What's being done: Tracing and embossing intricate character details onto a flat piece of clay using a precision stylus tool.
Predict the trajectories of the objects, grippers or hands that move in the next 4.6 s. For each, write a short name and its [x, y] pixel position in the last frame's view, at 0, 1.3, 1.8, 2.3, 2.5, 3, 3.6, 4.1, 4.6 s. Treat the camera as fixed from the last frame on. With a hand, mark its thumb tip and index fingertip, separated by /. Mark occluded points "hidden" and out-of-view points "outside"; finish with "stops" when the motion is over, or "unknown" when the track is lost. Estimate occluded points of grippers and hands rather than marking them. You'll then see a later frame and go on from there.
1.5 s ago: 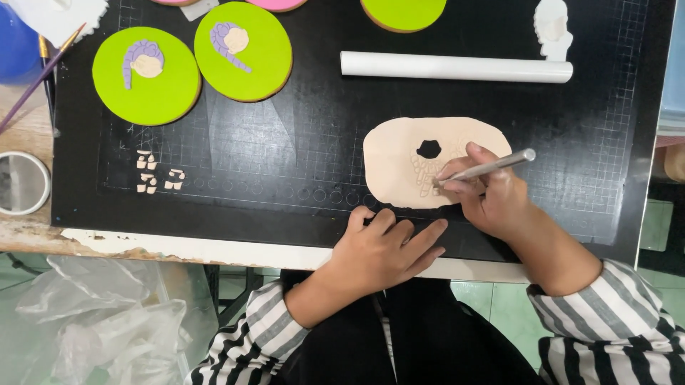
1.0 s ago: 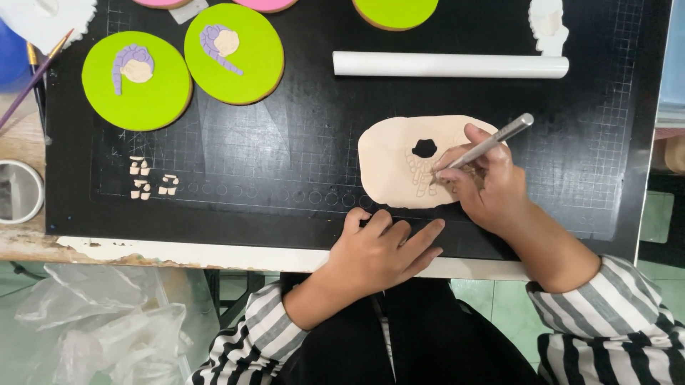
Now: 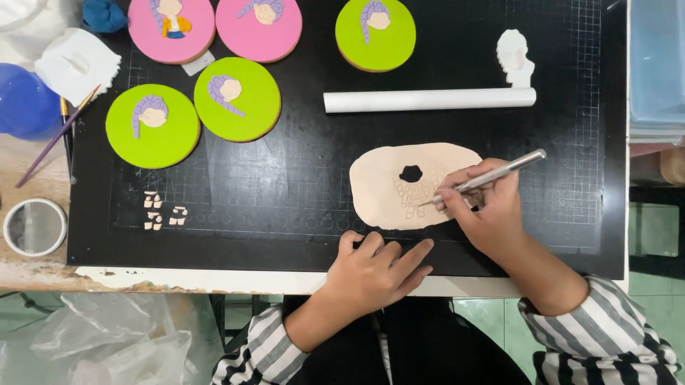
silver craft knife: [483, 179] [482, 174] [482, 172] [502, 171] [508, 172] [517, 173] [523, 174] [514, 166] [511, 159]
tiny beige clay cutout: [421, 212] [421, 212] hidden hidden hidden hidden [421, 214] [241, 211] [198, 188]
left hand: [424, 267]/[427, 243] [424, 265]/[429, 242] [420, 219]/[410, 201] [419, 217]/[417, 211] [419, 216]/[416, 214] [420, 213]/[413, 211] [414, 222]/[412, 220] [240, 214]/[230, 213] [191, 193]/[188, 192]
right hand: [444, 190]/[471, 173] [448, 186]/[471, 160] [446, 186]/[471, 157] [462, 185]/[490, 154] [464, 186]/[495, 154] [472, 185]/[503, 153] [475, 184]/[511, 150] [489, 166]/[525, 142] [481, 159]/[516, 135]

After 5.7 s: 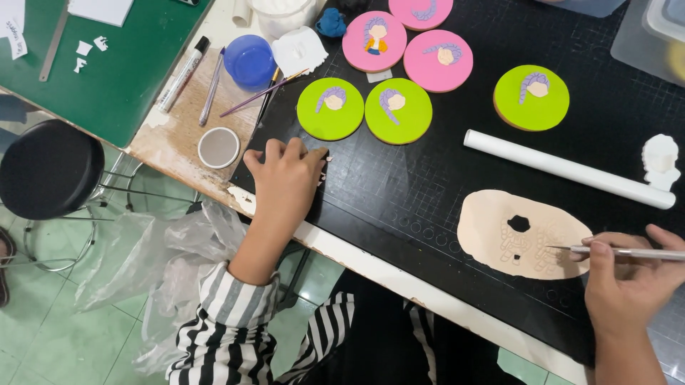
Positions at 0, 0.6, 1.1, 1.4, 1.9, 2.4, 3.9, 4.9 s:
silver craft knife: [632, 252] [641, 257] [612, 302] [456, 298] [406, 250] [400, 250] [386, 255] [425, 266]
tiny beige clay cutout: [327, 158] [345, 177] [359, 193] [368, 202] [361, 198] [361, 199] [365, 199] [359, 205]
left hand: [321, 157]/[318, 154] [336, 167]/[330, 164] [343, 175]/[337, 171] [367, 202]/[361, 200] [368, 204]/[358, 196] [353, 204]/[356, 196] [357, 203]/[361, 197] [363, 250]/[363, 245]
right hand: [599, 240]/[647, 232] [603, 243]/[653, 238] [558, 275]/[578, 277] [423, 275]/[432, 267] [385, 234]/[387, 233] [382, 239]/[385, 235] [371, 245]/[378, 241] [396, 266]/[402, 257]

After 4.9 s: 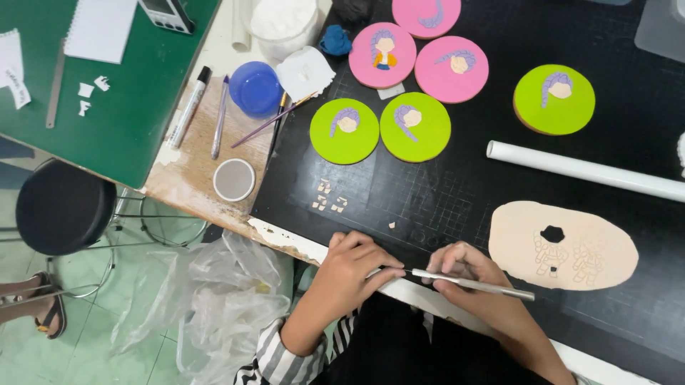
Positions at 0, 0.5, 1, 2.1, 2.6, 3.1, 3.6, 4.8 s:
silver craft knife: [467, 283] [519, 277] [517, 280] [514, 279] [512, 279] [511, 278] [512, 278] [652, 332]
tiny beige clay cutout: [392, 225] [392, 225] [389, 226] hidden hidden hidden hidden [342, 194]
left hand: [403, 274]/[401, 268] [387, 236]/[375, 217] [383, 223]/[379, 224] [346, 188]/[341, 185] [342, 193]/[341, 192] [340, 190]/[338, 197] [339, 191]/[339, 197] [528, 294]/[517, 292]
right hand: [435, 284]/[441, 276] [483, 272]/[494, 265] [483, 275]/[490, 268] [479, 274]/[485, 267] [479, 273]/[486, 268] [478, 274]/[483, 267] [476, 273]/[481, 266] [616, 320]/[608, 316]

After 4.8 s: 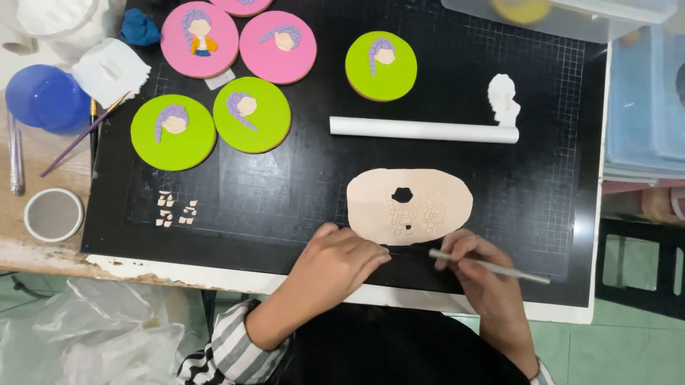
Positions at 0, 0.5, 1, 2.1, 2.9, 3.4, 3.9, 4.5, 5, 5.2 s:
silver craft knife: [484, 265] [484, 214] [469, 197] [460, 199] [472, 264] [463, 262] [463, 261] [468, 258] [476, 235] [457, 191]
left hand: [387, 259]/[379, 259] [396, 249]/[395, 239] [401, 251]/[402, 236] [401, 255]/[403, 238] [403, 255]/[400, 233] [398, 257]/[399, 235] stops
right hand: [459, 262]/[453, 260] [454, 218]/[465, 213] [440, 210]/[457, 182] [430, 208]/[446, 186] [432, 245]/[455, 251] [424, 243]/[448, 248] [424, 242]/[448, 248] [431, 238]/[451, 243] [437, 225]/[458, 216] [425, 208]/[441, 170]

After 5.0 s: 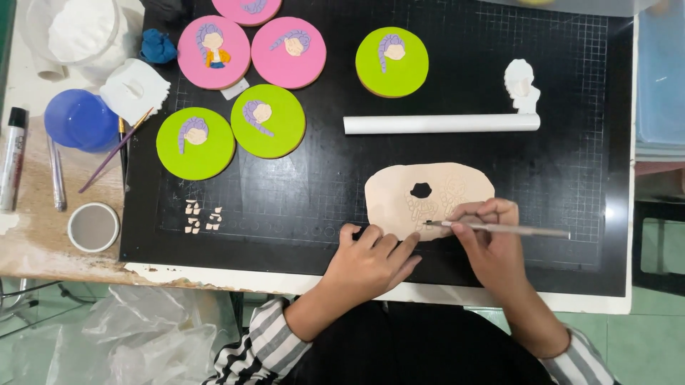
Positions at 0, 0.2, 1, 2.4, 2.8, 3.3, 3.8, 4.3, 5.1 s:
silver craft knife: [497, 229] [475, 186] [452, 188] [451, 185] [464, 193] [484, 217] [483, 222] [486, 225] [491, 220]
right hand: [456, 221]/[477, 211] [443, 204]/[457, 165] [429, 208]/[453, 162] [428, 203]/[451, 159] [433, 206]/[448, 186] [440, 214]/[464, 212] [438, 217]/[462, 215] [441, 218]/[463, 215] [452, 213]/[469, 209]

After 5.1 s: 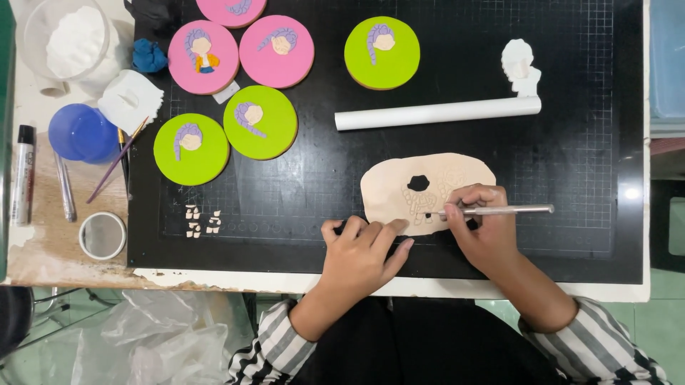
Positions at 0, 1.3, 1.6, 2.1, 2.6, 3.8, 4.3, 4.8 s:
silver craft knife: [490, 211] [494, 209] [530, 208] [516, 198] [512, 192] [510, 194] [510, 193] [527, 207]
tiny beige clay cutout: [418, 218] [422, 215] [384, 216] [201, 212] hidden hidden hidden [194, 217]
left hand: [406, 242]/[402, 222] [415, 218]/[416, 214] [383, 218]/[379, 216] [196, 214]/[193, 214] [197, 213]/[192, 215] [183, 224]/[196, 211] [182, 221]/[195, 214] [252, 233]/[242, 219]
right hand: [449, 205]/[467, 201] [451, 205]/[468, 196] [487, 199]/[507, 190] [493, 186]/[513, 177] [489, 182]/[508, 174] [487, 182]/[507, 175] [487, 182]/[507, 175] [483, 199]/[505, 192]

